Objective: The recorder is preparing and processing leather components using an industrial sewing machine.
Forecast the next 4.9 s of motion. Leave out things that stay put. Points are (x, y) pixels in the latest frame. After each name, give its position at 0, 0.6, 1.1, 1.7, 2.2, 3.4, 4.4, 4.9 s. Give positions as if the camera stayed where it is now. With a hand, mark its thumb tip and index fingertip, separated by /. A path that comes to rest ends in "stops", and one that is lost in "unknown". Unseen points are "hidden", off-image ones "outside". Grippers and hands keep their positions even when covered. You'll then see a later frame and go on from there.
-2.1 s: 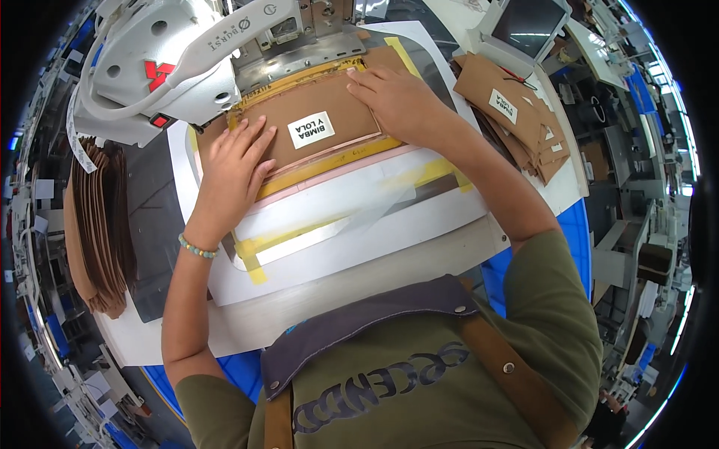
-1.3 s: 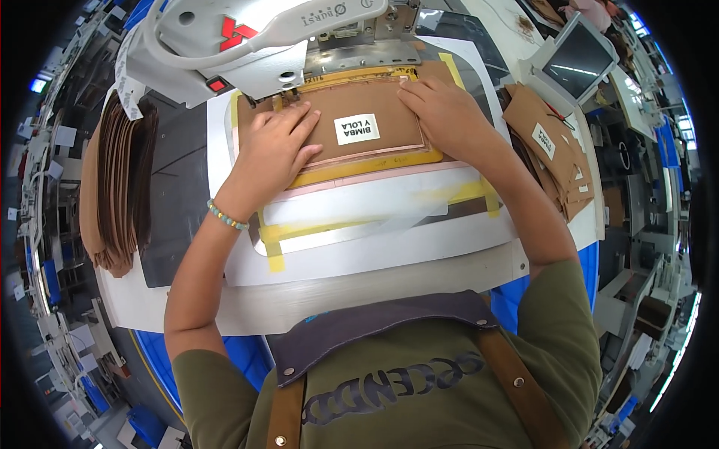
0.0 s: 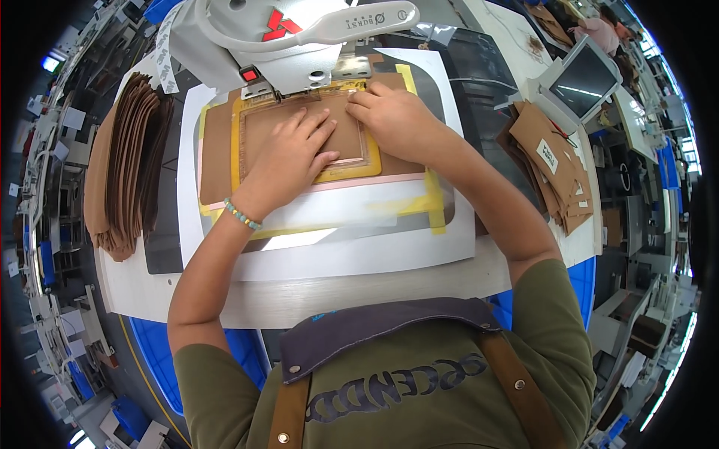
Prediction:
brown leather panel with labelled pocket: (306, 135) (279, 141) (274, 139) (272, 136) (271, 119) (279, 99) (338, 86) (366, 80)
left hand: (331, 156)/(332, 124) (309, 145)/(312, 121) (298, 184)/(309, 154) (300, 185)/(316, 154) (295, 165)/(312, 137) (216, 113)/(217, 95) (249, 120)/(244, 94) (257, 99)/(255, 95)
right hand: (371, 124)/(355, 109) (392, 129)/(370, 114) (353, 159)/(324, 147) (354, 176)/(327, 167) (348, 164)/(323, 152) (351, 136)/(343, 128) (368, 182)/(366, 171) (400, 184)/(395, 172)

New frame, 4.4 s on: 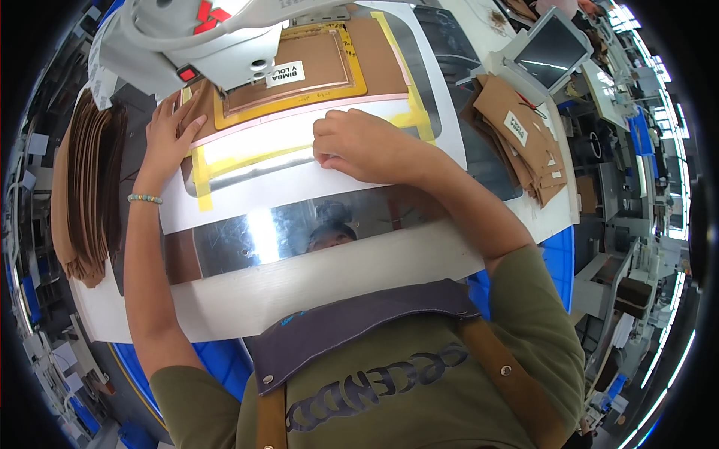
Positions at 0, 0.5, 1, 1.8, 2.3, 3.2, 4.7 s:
brown leather panel with labelled pocket: (290, 74) (319, 65) (164, 146) (196, 366) hidden hidden hidden
left hand: (200, 121)/(194, 95) (207, 98)/(205, 94) (94, 222)/(79, 203) (216, 400)/(210, 399) (105, 323)/(95, 316) (330, 169)/(323, 153) (262, 144)/(250, 112)
right hand: (328, 170)/(324, 159) (361, 169)/(355, 157) (369, 174)/(366, 164) (380, 152)/(364, 138) (396, 142)/(381, 107) (374, 167)/(358, 146) (296, 79)/(294, 77)

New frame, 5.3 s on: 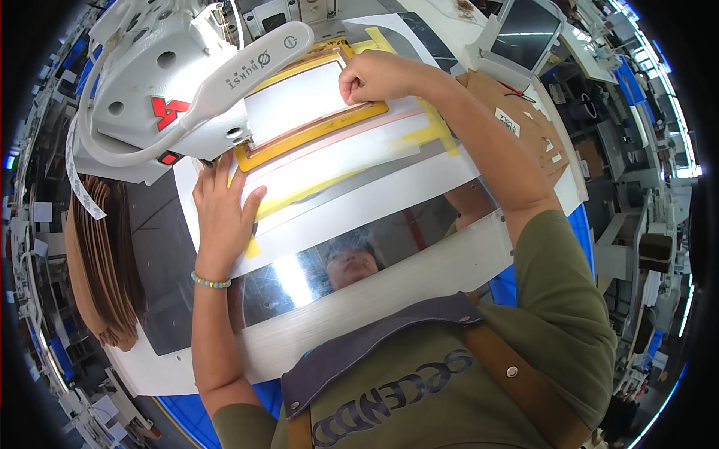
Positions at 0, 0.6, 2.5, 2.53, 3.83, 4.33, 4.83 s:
large plain brown leather panel: hidden hidden (80, 263) (77, 262) (162, 242) (245, 146) (301, 105)
left hand: (259, 190)/(242, 161) (256, 187)/(241, 159) (85, 245)/(82, 242) (84, 246)/(81, 244) (176, 337)/(169, 328) (186, 238)/(186, 215) (227, 204)/(234, 179)
right hand: (355, 99)/(355, 101) (360, 95)/(358, 104) (392, 78)/(376, 75) (392, 78)/(377, 75) (244, 204)/(242, 206) (358, 143)/(357, 143) (414, 119)/(413, 108)

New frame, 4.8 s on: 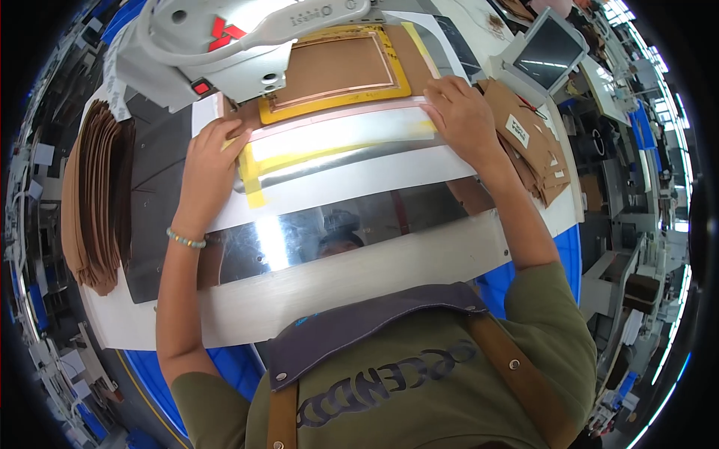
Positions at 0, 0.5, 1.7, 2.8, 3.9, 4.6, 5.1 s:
small brown pocket piece with white label: (515, 126) (515, 126) (515, 126) (511, 124) (314, 76) (323, 74) (325, 71)
left hand: (236, 157)/(248, 133) (237, 164)/(240, 134) (242, 164)/(237, 136) (200, 160)/(200, 134) (264, 110)/(276, 90) (222, 105)/(224, 90) (245, 93)/(267, 77)
right hand: (431, 110)/(432, 99) (428, 116)/(428, 96) (431, 119)/(427, 97) (514, 112)/(522, 117) (319, 72)/(314, 72) (301, 105)/(276, 107) (297, 107)/(273, 111)

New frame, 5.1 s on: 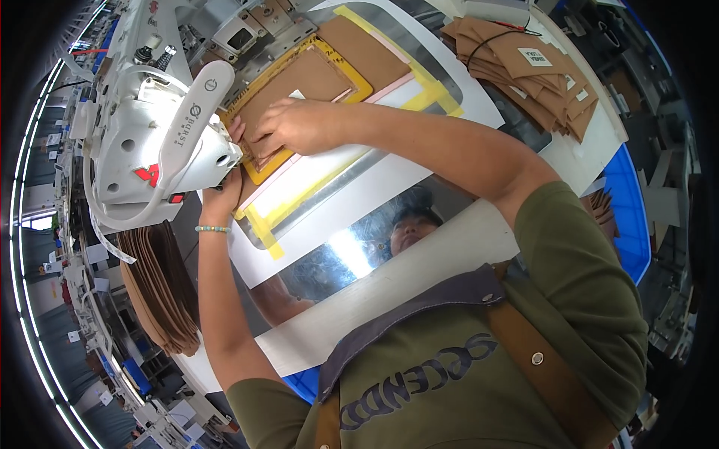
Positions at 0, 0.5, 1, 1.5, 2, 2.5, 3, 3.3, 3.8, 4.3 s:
large plain brown leather panel: (303, 99) (303, 99) (303, 99) (308, 121) (318, 143) (325, 150) (325, 150) (324, 150) (313, 156) (294, 172)
small brown pocket piece with white label: (292, 97) (291, 95) (286, 95) (300, 122) (312, 140) (322, 146) (322, 147) (324, 144) (313, 151) (290, 168)
left hand: (233, 153)/(244, 130) (223, 159)/(229, 139) (224, 157)/(228, 138) (223, 168)/(221, 154) (220, 197)/(224, 189) (260, 208)/(262, 191) (301, 199)/(296, 168) (305, 192)/(295, 161) (302, 188)/(287, 160) (311, 185)/(296, 159)
right hand: (281, 146)/(262, 160) (281, 140)/(260, 154) (279, 143)/(264, 155) (279, 136)/(260, 145) (289, 148)/(274, 161) (365, 101)/(344, 96) (375, 106)/(351, 98) (380, 107)/(351, 96) (370, 109)/(339, 100) (343, 127)/(317, 120)

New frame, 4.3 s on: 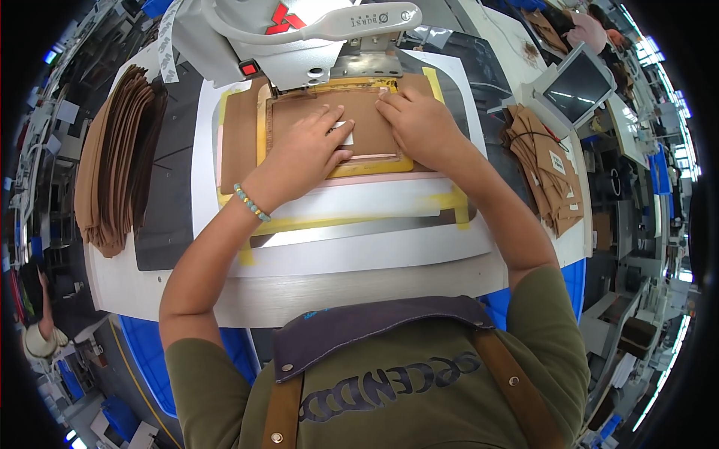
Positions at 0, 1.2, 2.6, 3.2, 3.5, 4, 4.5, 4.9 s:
large plain brown leather panel: (331, 132) (274, 136) (271, 125) (273, 101) (272, 93) (272, 96) (278, 98) (333, 87)
small brown pocket piece with white label: (334, 127) (266, 137) (260, 125) (263, 99) (260, 90) (265, 93) stops
left hand: (345, 151)/(346, 123) (303, 138)/(304, 117) (296, 172)/(310, 143) (300, 133)/(306, 113) (297, 115)/(301, 101) (186, 122)/(182, 106) (188, 127)/(185, 105) (244, 111)/(241, 92)
right hand: (398, 123)/(382, 105) (394, 132)/(385, 121) (378, 138)/(361, 126) (393, 121)/(382, 114) (392, 121)/(381, 115) (378, 141)/(365, 133) (405, 137)/(394, 129) (352, 157)/(349, 138)

